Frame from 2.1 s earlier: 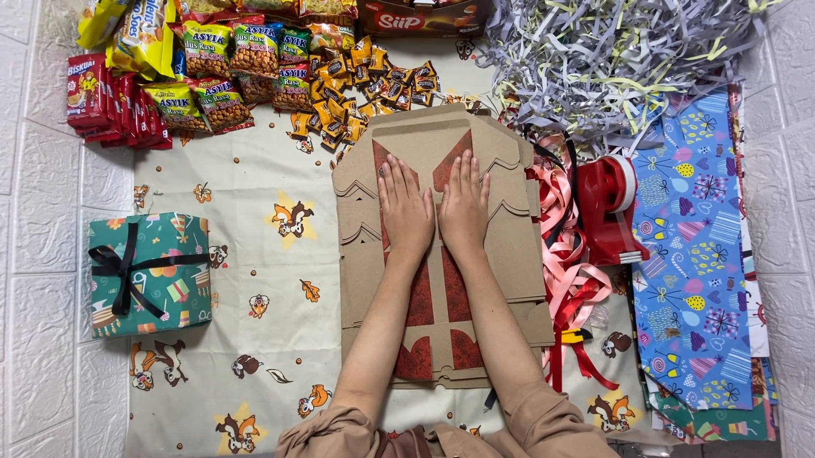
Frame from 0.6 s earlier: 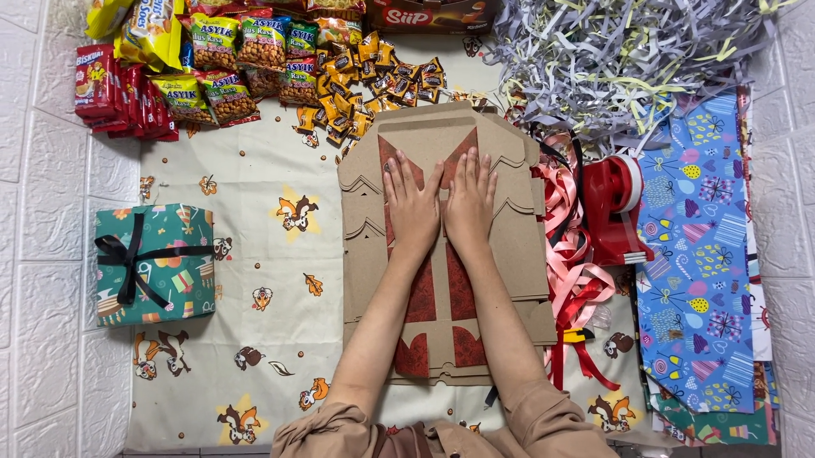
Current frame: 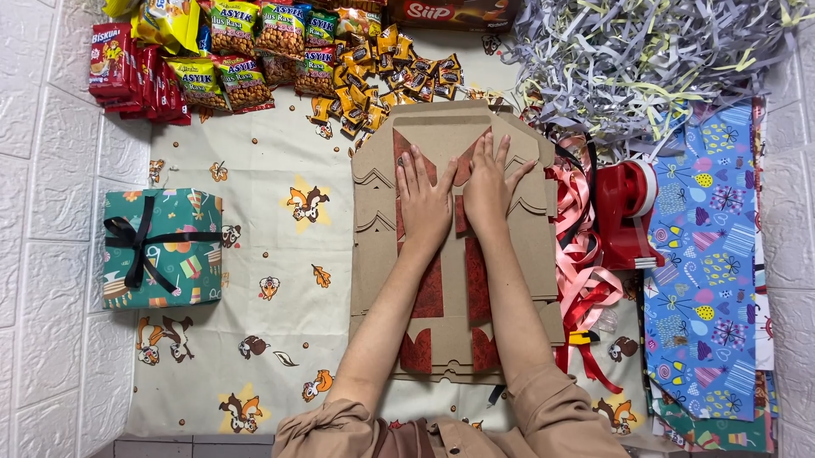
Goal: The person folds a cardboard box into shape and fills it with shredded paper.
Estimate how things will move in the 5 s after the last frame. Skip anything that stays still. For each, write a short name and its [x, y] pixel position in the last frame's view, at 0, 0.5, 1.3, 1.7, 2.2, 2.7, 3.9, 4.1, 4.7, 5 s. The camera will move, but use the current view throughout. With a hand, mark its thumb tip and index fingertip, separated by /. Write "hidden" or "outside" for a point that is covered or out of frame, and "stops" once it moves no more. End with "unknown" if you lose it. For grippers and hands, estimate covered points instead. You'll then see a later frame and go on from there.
left hand: [449, 185]/[455, 159] [449, 185]/[453, 158] [456, 184]/[432, 153] [438, 163]/[430, 133] [444, 159]/[434, 129] [444, 162]/[443, 131] stops
right hand: [474, 164]/[482, 139] [469, 155]/[479, 127] [461, 159]/[444, 129] [460, 153]/[446, 132] [462, 164]/[449, 128] [463, 166]/[447, 124] [471, 155]/[455, 123] [480, 155]/[471, 117] [480, 153]/[484, 114] [480, 153]/[488, 113]

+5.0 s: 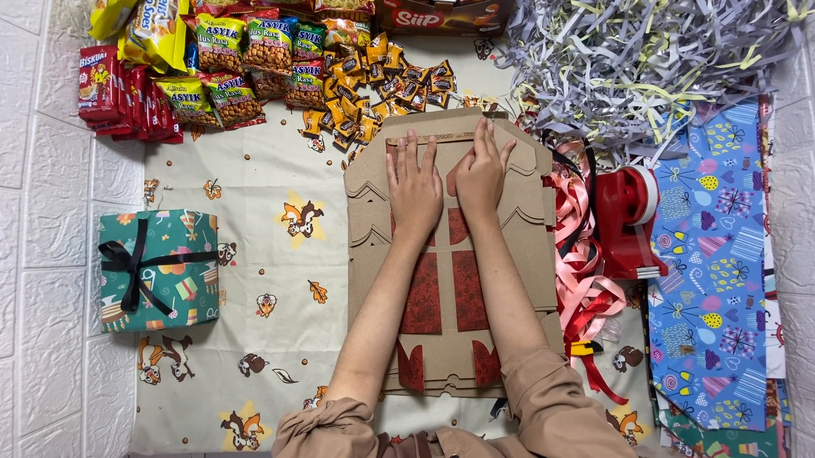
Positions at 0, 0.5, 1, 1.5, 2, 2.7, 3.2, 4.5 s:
brown cardboard box blank with red flaps: [444, 258] [444, 258] [445, 259] [447, 258] [448, 262] [449, 287] [446, 292] [441, 281]
left hand: [434, 169]/[434, 139] [435, 170]/[434, 140] [435, 173]/[421, 142] [437, 173]/[409, 139] [436, 172]/[405, 147] [438, 252]/[422, 220] [436, 257]/[419, 227] [429, 250]/[421, 220]
right hand: [474, 160]/[481, 119] [473, 159]/[478, 120] [432, 170]/[424, 141] [439, 170]/[428, 140] [465, 173]/[441, 141] [486, 216]/[472, 184] [448, 249]/[467, 220] [449, 241]/[467, 211]

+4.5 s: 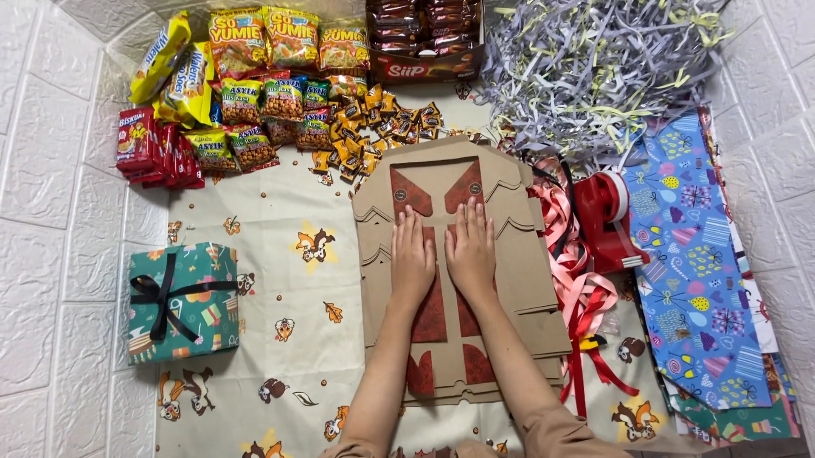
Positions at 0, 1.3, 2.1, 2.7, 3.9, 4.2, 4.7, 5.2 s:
brown cardboard box blank with red flaps: [443, 270] [447, 276] [477, 295] [473, 305] [445, 300] [444, 298] [447, 296] [446, 303]
left hand: [430, 243]/[420, 216] [401, 238]/[379, 215] [412, 266]/[406, 248] [412, 254]/[401, 239] [401, 229]/[402, 225] [417, 248]/[418, 229] [431, 245]/[420, 220] [427, 249]/[409, 221]
right hand: [446, 234]/[459, 206] [472, 240]/[489, 210] [513, 259]/[524, 235] [501, 243]/[514, 220] [430, 247]/[421, 229] [428, 245]/[421, 227] [446, 234]/[444, 216] [471, 234]/[485, 212]

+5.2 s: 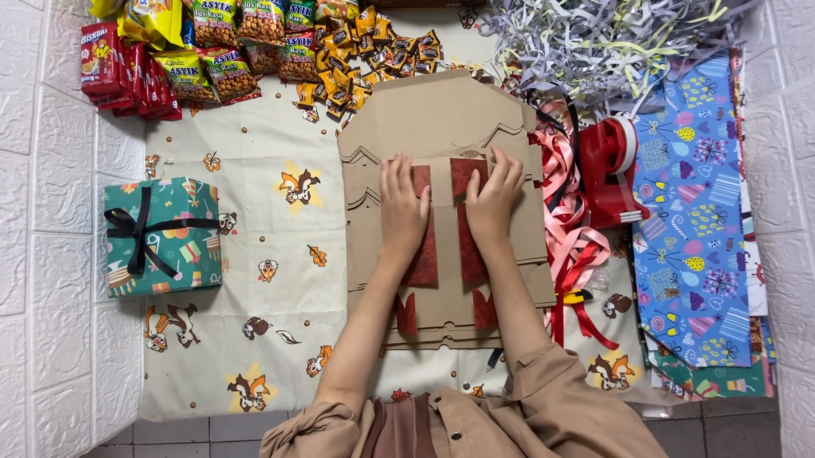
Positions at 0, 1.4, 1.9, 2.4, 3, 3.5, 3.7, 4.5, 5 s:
brown cardboard box blank with red flaps: [444, 247] [442, 220] [433, 209] stops
left hand: [428, 189]/[410, 157] [408, 185]/[397, 158] [420, 174]/[400, 143] [426, 170]/[401, 138] [425, 168]/[403, 136] unknown
right hand: [475, 175]/[493, 150] [473, 193]/[483, 151] [433, 157]/[452, 127] stops

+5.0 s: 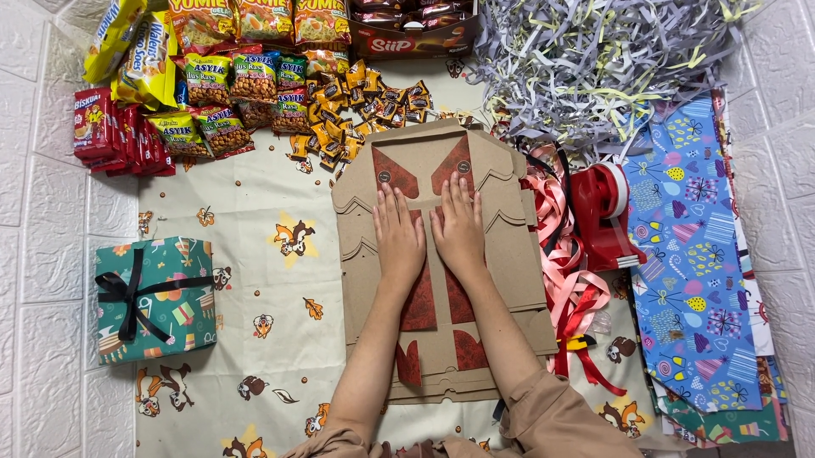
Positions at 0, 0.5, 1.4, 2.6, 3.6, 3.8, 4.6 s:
right hand: [431, 214]/[444, 183] [430, 214]/[444, 183] [430, 214]/[442, 183] [435, 208]/[445, 179] [434, 174]/[443, 147] [436, 177]/[443, 151] [439, 173]/[444, 141]

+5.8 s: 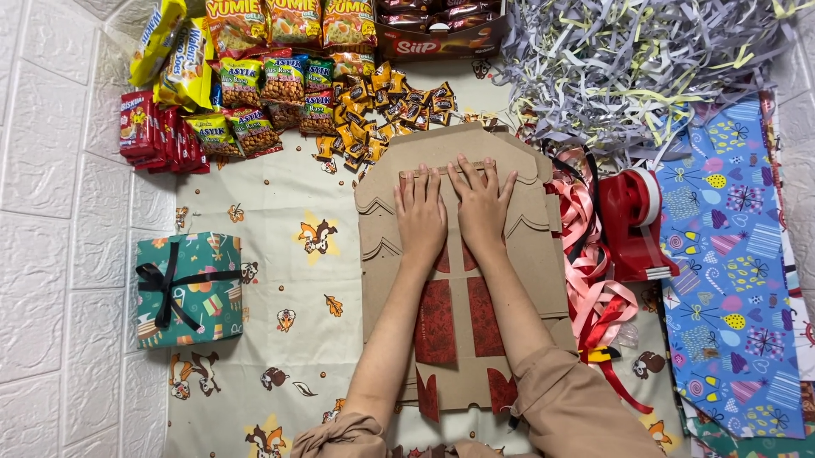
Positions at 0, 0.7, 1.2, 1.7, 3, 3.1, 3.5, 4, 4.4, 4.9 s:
left hand: [440, 200]/[438, 174] [458, 275]/[433, 243] [456, 261]/[435, 232] [454, 260]/[433, 228] [453, 259]/[434, 226] [453, 259]/[434, 227] [453, 258]/[433, 226] [448, 255]/[432, 226] [436, 254]/[426, 225] [408, 301]/[403, 281]
right hand: [465, 205]/[449, 168] [475, 209]/[462, 173] [483, 250]/[482, 220] [454, 253]/[468, 222] [454, 250]/[467, 220] [454, 251]/[467, 221] [455, 250]/[467, 220] [455, 252]/[466, 220] [453, 324]/[447, 301] [442, 398]/[423, 350]

